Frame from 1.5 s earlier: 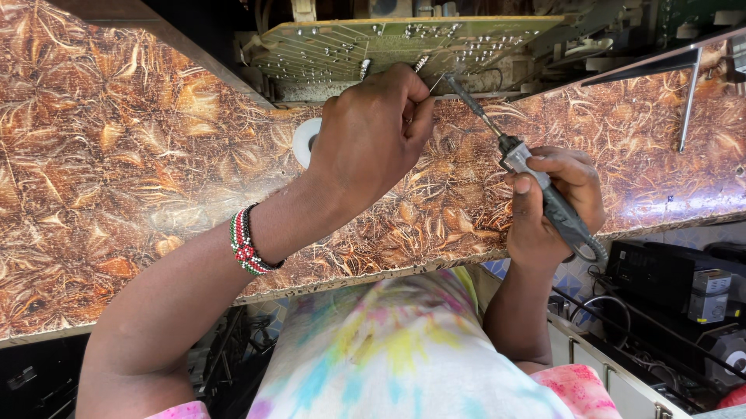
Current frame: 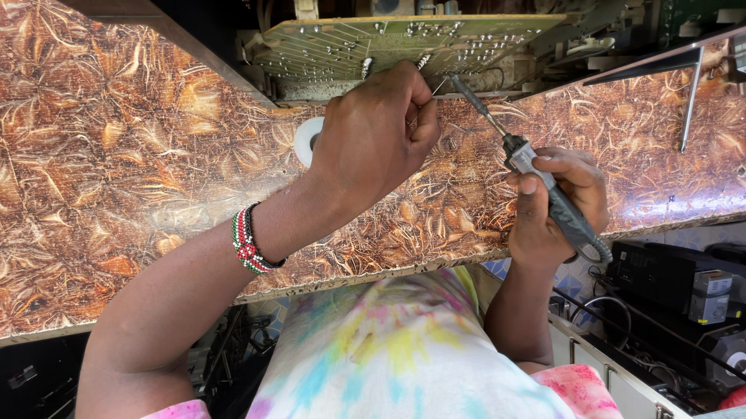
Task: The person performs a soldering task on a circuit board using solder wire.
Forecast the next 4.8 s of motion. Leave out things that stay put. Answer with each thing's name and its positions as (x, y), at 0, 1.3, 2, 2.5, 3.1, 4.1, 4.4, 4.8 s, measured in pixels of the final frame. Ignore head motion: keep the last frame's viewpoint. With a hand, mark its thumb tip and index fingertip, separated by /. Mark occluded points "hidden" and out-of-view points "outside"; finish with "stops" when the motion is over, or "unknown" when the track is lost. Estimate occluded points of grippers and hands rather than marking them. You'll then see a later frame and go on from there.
grey and black soldering iron: (523, 158) (535, 158) (533, 156) (536, 157) (536, 156) (555, 168) (550, 169) (545, 166)
left hand: (417, 118)/(417, 120) (425, 102)/(422, 109) (419, 101)/(421, 117) (427, 101)/(423, 110) (431, 96)/(425, 104) (436, 102)/(424, 105) (423, 110)/(426, 111) (414, 117)/(420, 118)
right hand: (532, 178)/(543, 165) (548, 181)/(558, 162) (542, 180)/(556, 159) (549, 181)/(560, 161) (547, 180)/(559, 161) (578, 191)/(581, 173) (568, 197)/(577, 176) (562, 192)/(573, 171)

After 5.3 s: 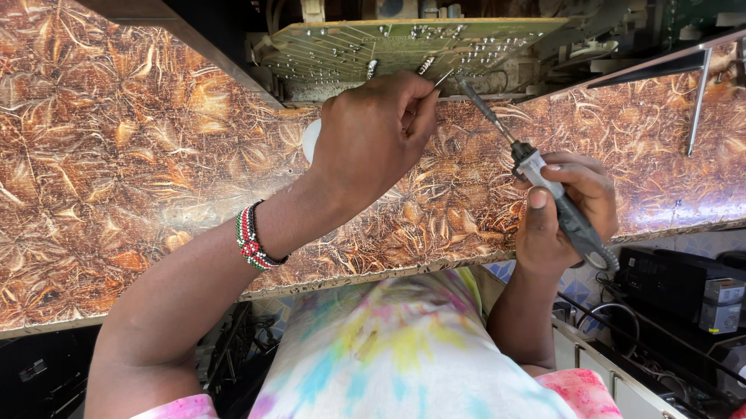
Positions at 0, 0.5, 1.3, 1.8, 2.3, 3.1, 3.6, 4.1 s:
thin silver solder wire: (439, 81) (439, 81) (440, 80) (438, 98) (438, 99) (438, 99) (438, 98) (439, 106)
left hand: (420, 105)/(421, 119) (416, 99)/(419, 122) (421, 100)/(418, 108) (428, 119)/(415, 115) (426, 123)/(413, 116) stops
right hand: (536, 193)/(552, 175) (529, 187)/(542, 173) (522, 188)/(533, 175) stops

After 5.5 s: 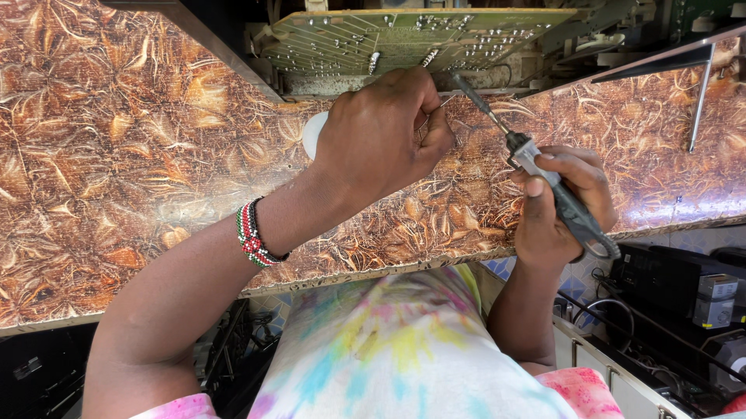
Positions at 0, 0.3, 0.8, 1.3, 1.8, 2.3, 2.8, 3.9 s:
grey and black soldering iron: (526, 155) (520, 152) (518, 152) (518, 151) (520, 150) (522, 157) (589, 189) (598, 168)
thin silver solder wire: (443, 102) (443, 102) (443, 102) (443, 102) (443, 102) (444, 103) (448, 106) (480, 94)
left hand: (434, 122)/(419, 115) (432, 128)/(419, 117) (434, 128)/(420, 115) (435, 124)/(418, 117) (432, 125)/(419, 117) (432, 129)/(419, 119) (437, 124)/(426, 120) (466, 118)/(472, 103)
right hand: (535, 178)/(543, 165) (526, 177)/(536, 162) (525, 175)/(533, 161) (524, 174)/(531, 161) (527, 173)/(534, 159) (529, 178)/(535, 165) (617, 217)/(617, 198) (615, 197)/(622, 176)

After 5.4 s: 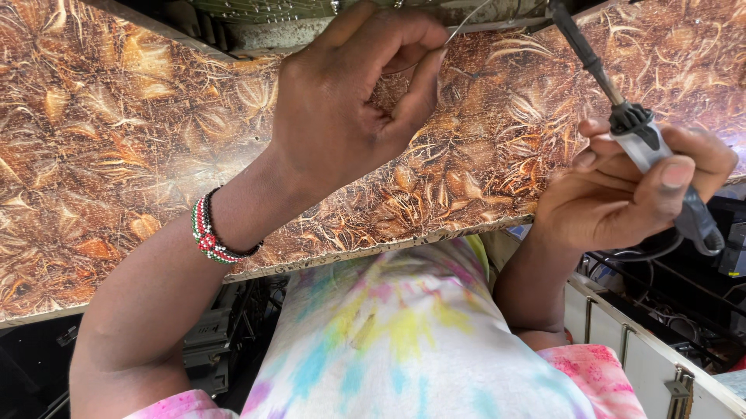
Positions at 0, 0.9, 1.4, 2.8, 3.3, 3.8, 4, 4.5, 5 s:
grey and black soldering iron: (636, 132) (653, 166) (607, 110) (607, 107) (603, 104) stops
thin silver solder wire: (452, 36) (463, 31) (461, 14) (451, 18) (453, 14) stops
left hand: (432, 47)/(435, 44) (444, 54)/(447, 44) (440, 46)/(446, 22) (435, 42)/(439, 25) (437, 43)/(441, 17) (436, 42)/(441, 16) (435, 42)/(443, 14) (436, 41)/(441, 23) (437, 42)/(442, 15)
right hand: (677, 174)/(667, 146) (697, 215)/(692, 186) (635, 155)/(646, 122) (636, 151)/(646, 120) (628, 150)/(643, 117) (629, 147)/(645, 118) (629, 147)/(643, 118) (635, 143)/(648, 115) (634, 143)/(645, 115)

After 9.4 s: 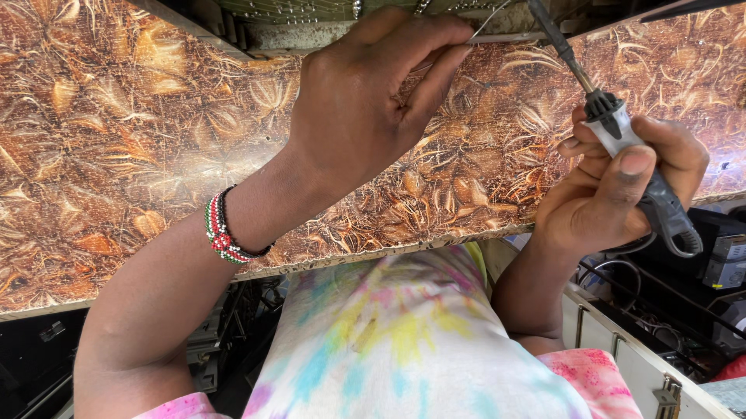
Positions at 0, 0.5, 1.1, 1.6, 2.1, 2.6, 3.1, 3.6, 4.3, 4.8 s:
grey and black soldering iron: (608, 119) (606, 117) (610, 118) (603, 119) (612, 128) (605, 119) (601, 119) (602, 119) (606, 117) (738, 295)
left hand: (460, 51)/(465, 36) (458, 50)/(465, 34) (459, 54)/(469, 29) (456, 49)/(462, 30) (452, 47)/(455, 45) stops
right hand: (639, 158)/(646, 131) (638, 157)/(645, 129) (642, 158)/(647, 131) (630, 158)/(641, 128) (636, 171)/(644, 143) (634, 158)/(643, 127) (623, 158)/(637, 129) (624, 160)/(639, 131) (641, 150)/(640, 125) (738, 353)/(679, 316)

